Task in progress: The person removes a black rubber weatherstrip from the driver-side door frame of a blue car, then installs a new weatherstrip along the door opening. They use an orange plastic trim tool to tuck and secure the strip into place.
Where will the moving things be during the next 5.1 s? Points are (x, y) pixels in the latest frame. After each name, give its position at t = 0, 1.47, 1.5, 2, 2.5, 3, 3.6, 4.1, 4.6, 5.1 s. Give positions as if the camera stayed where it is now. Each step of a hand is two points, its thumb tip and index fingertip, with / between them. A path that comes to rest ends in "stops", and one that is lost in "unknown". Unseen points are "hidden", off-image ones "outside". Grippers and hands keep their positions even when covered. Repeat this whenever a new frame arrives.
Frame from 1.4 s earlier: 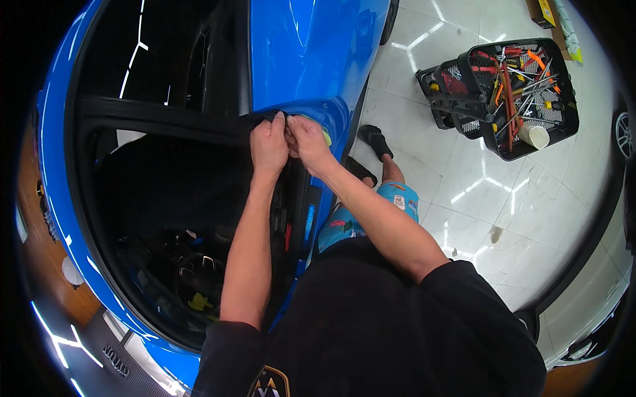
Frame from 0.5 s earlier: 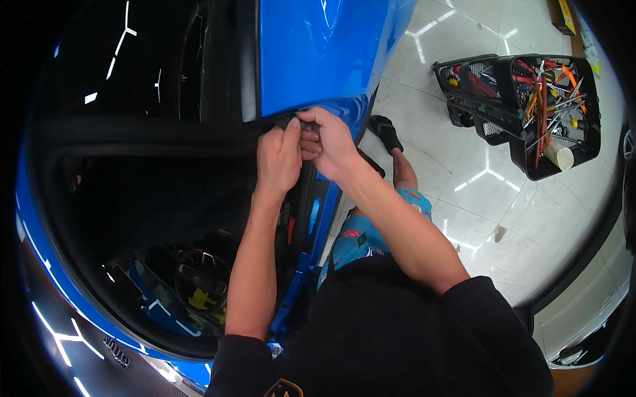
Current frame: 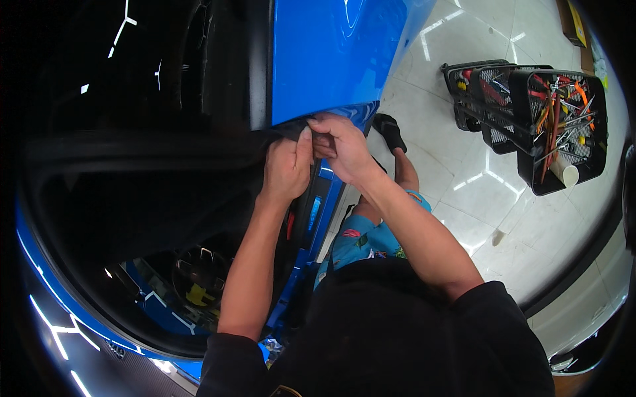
black rubber weatherstrip: (204, 149) (204, 162) (206, 157) (214, 151) (220, 154) (224, 153) (55, 285) (55, 285) hidden hidden
left hand: (306, 128)/(310, 159) (301, 135)/(296, 154) (302, 136)/(296, 155) (300, 143)/(297, 161) (306, 139)/(301, 156) (313, 144)/(313, 160) (347, 98)/(341, 96) (482, 129)/(462, 143) unknown
right hand: (314, 120)/(323, 134) (314, 132)/(307, 145) (313, 132)/(308, 146) (310, 126)/(313, 139) (315, 118)/(306, 123) (334, 124)/(320, 137) (502, 187)/(502, 189) (525, 157)/(531, 149) (569, 106)/(571, 103) unknown

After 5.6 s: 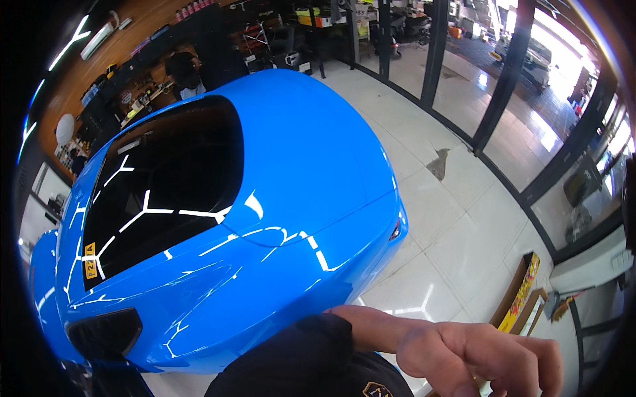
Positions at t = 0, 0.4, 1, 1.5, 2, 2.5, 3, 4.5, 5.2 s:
right hand: (432, 353)/(434, 351) (470, 280)/(468, 281) (482, 189)/(479, 195) (429, 105)/(428, 109) (371, 90)/(373, 94) (301, 69)/(302, 71) (277, 86)/(279, 89) (145, 160)/(145, 165) (138, 168)/(136, 172)

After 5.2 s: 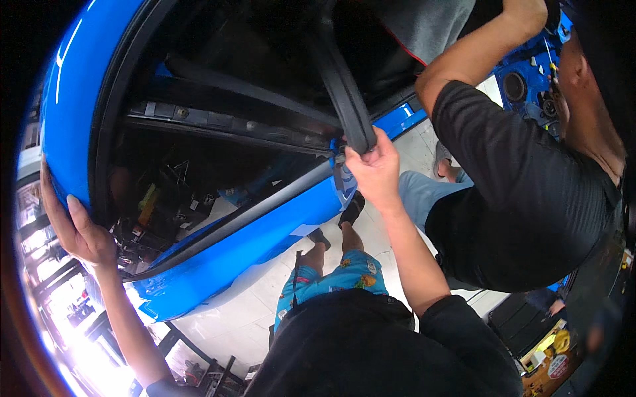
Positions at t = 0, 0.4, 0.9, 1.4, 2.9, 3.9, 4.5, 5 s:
left hand: (65, 199)/(44, 166) (85, 187)/(63, 156) (242, 377)/(237, 370) outside (119, 322)/(120, 320) (63, 205)/(64, 201) (69, 148)/(70, 146) (82, 49)/(85, 46)
right hand: (345, 152)/(354, 130) (365, 163)/(392, 139) (322, 269)/(333, 249) (235, 337)/(232, 330) (132, 297)/(137, 293) (70, 198)/(73, 197) (64, 128)/(68, 129) (73, 97)/(78, 97)

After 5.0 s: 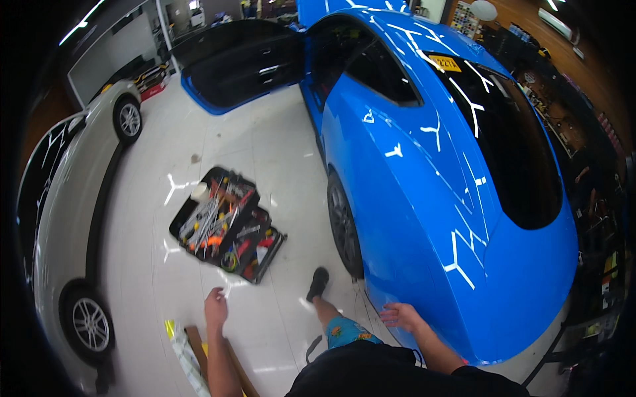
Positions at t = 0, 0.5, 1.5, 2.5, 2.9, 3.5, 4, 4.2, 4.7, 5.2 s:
black rubber weatherstrip: (348, 18) (348, 18) (348, 18) (330, 34) (334, 37) (337, 36) (340, 41) (345, 45) (347, 47) (354, 41)
left hand: (223, 300)/(222, 293) (264, 193)/(263, 188) (266, 82)/(267, 89) (306, 34)/(309, 35) (309, 33)/(311, 36) (314, 28)/(315, 30) (314, 26)/(318, 31) (321, 22)/(326, 25) stops
right hand: (390, 304)/(384, 306) (348, 175)/(343, 179) (339, 38)/(336, 41) (317, 25)/(318, 29) (313, 27)/(313, 30) (319, 22)/(319, 26) (331, 21)/(333, 27) (333, 20)/(333, 25) (337, 17)/(336, 26) (338, 19)/(340, 25)

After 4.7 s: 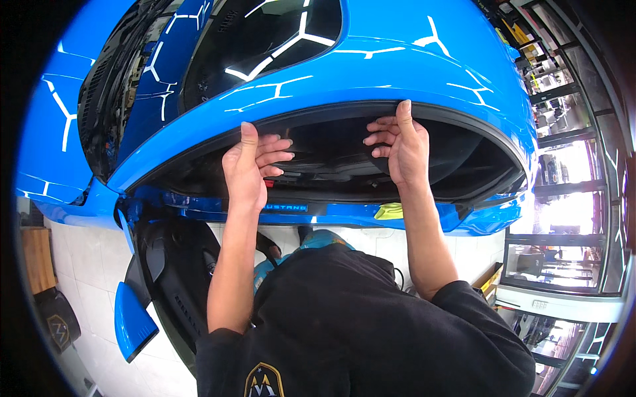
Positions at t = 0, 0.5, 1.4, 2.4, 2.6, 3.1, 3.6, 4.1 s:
black rubber weatherstrip: (328, 111) (326, 84) (306, 61) (221, 106) (224, 103) (212, 98) (193, 87) (193, 94)
left hand: (244, 124)/(274, 140) (252, 124)/(267, 117) (258, 114)/(269, 105) (161, 169)/(174, 163) (163, 167)/(176, 165) (159, 186)/(168, 174) (154, 168)/(167, 162) (156, 173)/(164, 163)
right hand: (408, 103)/(378, 121) (395, 101)/(375, 104) (397, 99)/(377, 91) (191, 169)/(193, 171) (166, 165)/(172, 163) (160, 169)/(165, 180) (158, 165)/(163, 174) (159, 169)/(163, 173)

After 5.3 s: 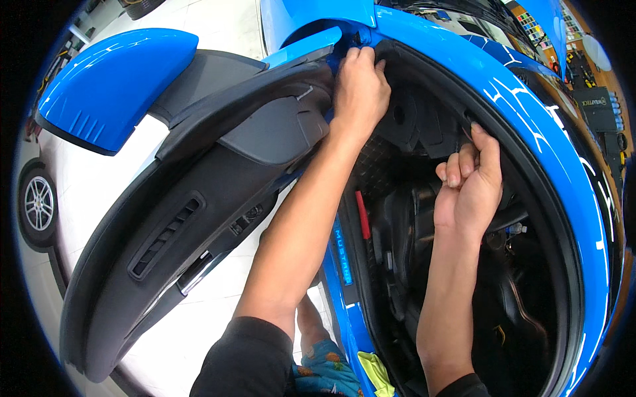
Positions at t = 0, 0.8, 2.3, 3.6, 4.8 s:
black rubber weatherstrip: (477, 114) (482, 118) (500, 126) (496, 123) (494, 115)
left hand: (384, 62)/(372, 64) (405, 67)/(393, 50) (417, 81)/(418, 71) (395, 69)/(397, 50) (416, 77)/(403, 58)
right hand: (477, 128)/(467, 127) (491, 136)/(480, 143) (515, 154)/(507, 161) (509, 141)/(502, 147) (504, 131)/(492, 138)

